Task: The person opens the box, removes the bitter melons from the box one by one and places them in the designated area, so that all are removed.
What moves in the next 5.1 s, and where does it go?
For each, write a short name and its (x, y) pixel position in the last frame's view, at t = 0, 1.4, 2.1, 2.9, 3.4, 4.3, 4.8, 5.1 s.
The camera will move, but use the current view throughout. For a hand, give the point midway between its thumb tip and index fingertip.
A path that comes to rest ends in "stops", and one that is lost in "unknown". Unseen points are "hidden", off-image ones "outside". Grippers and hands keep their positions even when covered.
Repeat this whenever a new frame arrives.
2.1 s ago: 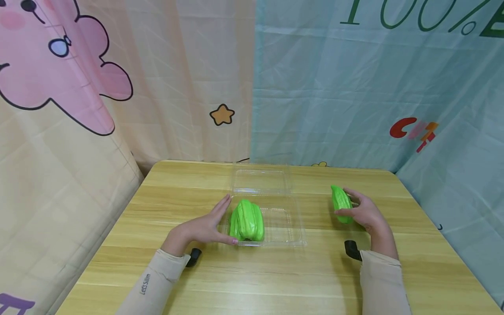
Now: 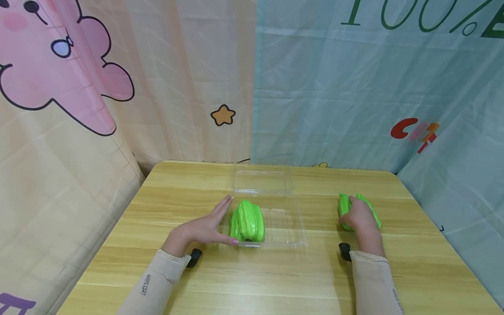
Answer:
right hand: (345, 209) (339, 196) (330, 187) (319, 187) (313, 189) (301, 194) (296, 197) (297, 197)

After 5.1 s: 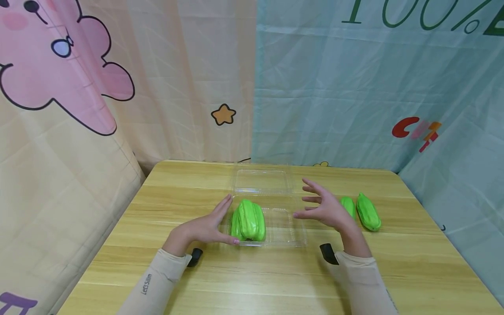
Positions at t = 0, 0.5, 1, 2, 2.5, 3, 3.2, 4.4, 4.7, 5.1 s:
green bitter melon: (260, 220) (260, 220) (260, 220) (260, 220) (260, 220) (260, 220) (260, 220) (266, 219) (270, 216) (274, 213)
right hand: (298, 196) (292, 199) (280, 205) (268, 213) (261, 220) (257, 221) (255, 222) (263, 221) (268, 218) (272, 214)

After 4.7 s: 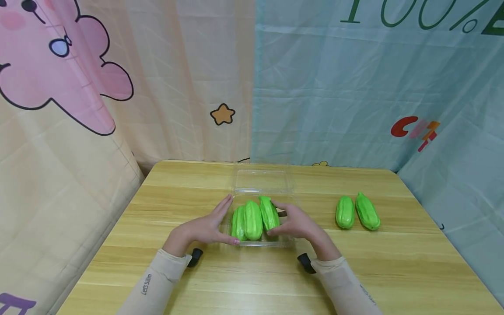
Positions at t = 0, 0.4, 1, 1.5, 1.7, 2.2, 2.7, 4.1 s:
green bitter melon: (269, 215) (273, 213) (275, 206) (278, 202) (281, 201) (294, 195) (308, 196) (328, 205)
right hand: (268, 217) (272, 213) (273, 208) (278, 204) (281, 202) (293, 197) (308, 197) (329, 207)

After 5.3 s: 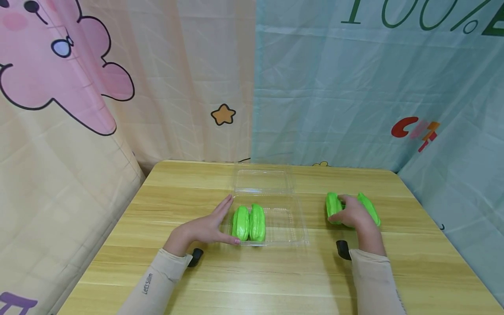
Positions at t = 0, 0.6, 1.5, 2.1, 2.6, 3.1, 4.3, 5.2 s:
right hand: (334, 208) (331, 212) (333, 204) (327, 194) (315, 194) (296, 198) (272, 211) (260, 221)

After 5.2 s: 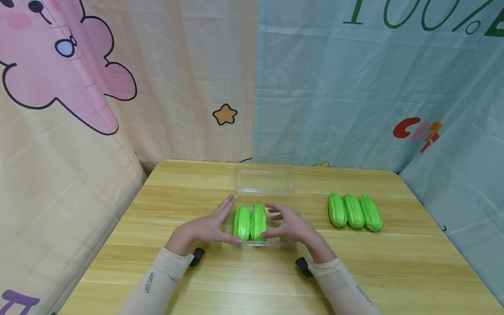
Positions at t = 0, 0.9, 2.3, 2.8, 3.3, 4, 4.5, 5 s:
green bitter melon: (258, 223) (259, 223) (259, 222) (263, 220) (269, 212) (278, 205) (288, 201) (297, 199)
right hand: (261, 221) (254, 224) (255, 224) (259, 218) (267, 211) (277, 204) (288, 200) (299, 198)

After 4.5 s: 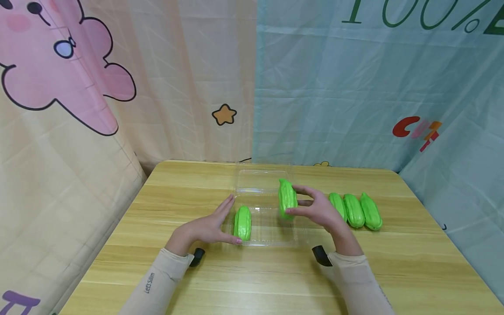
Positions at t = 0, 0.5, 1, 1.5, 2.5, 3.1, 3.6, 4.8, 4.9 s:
green bitter melon: (287, 200) (297, 199) (307, 199) (313, 202) (323, 208) (326, 211) (323, 211) stops
right hand: (288, 199) (299, 197) (308, 198) (313, 201) (323, 207) (325, 209) (323, 210) (316, 202) (314, 201)

